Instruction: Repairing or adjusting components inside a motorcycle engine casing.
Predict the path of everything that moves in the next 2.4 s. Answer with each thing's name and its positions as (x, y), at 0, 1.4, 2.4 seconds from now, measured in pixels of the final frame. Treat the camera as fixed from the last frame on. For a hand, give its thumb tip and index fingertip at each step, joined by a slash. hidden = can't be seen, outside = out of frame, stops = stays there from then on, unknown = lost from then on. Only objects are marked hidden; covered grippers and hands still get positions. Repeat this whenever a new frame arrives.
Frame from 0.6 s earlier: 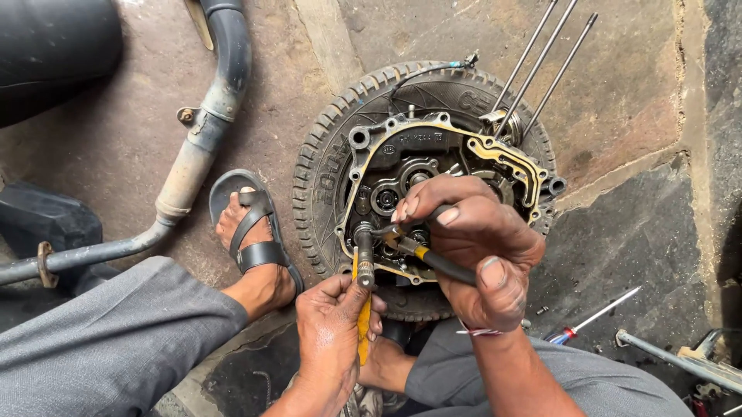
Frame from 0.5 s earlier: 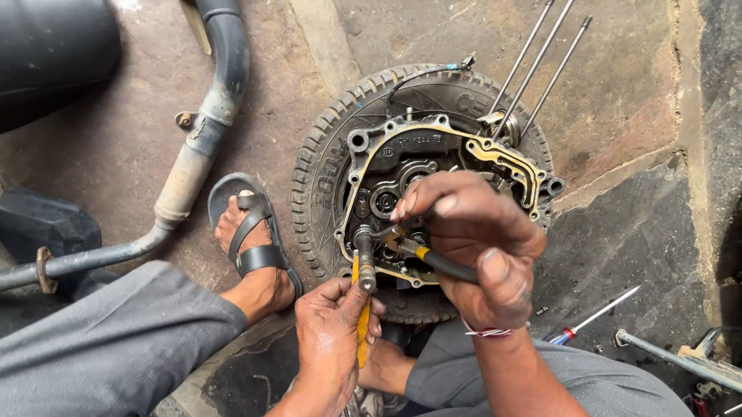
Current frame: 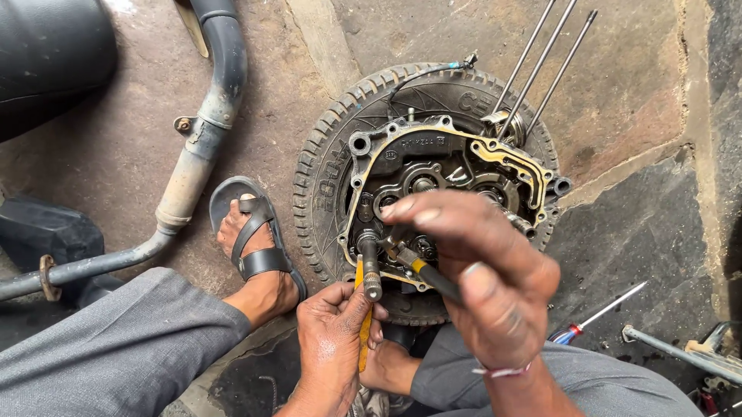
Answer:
circlip pliers with black and yellow handles: (420, 264) (435, 267) (463, 247)
right hand: (485, 283)/(430, 226) (491, 287)/(462, 230) (539, 239)/(509, 202)

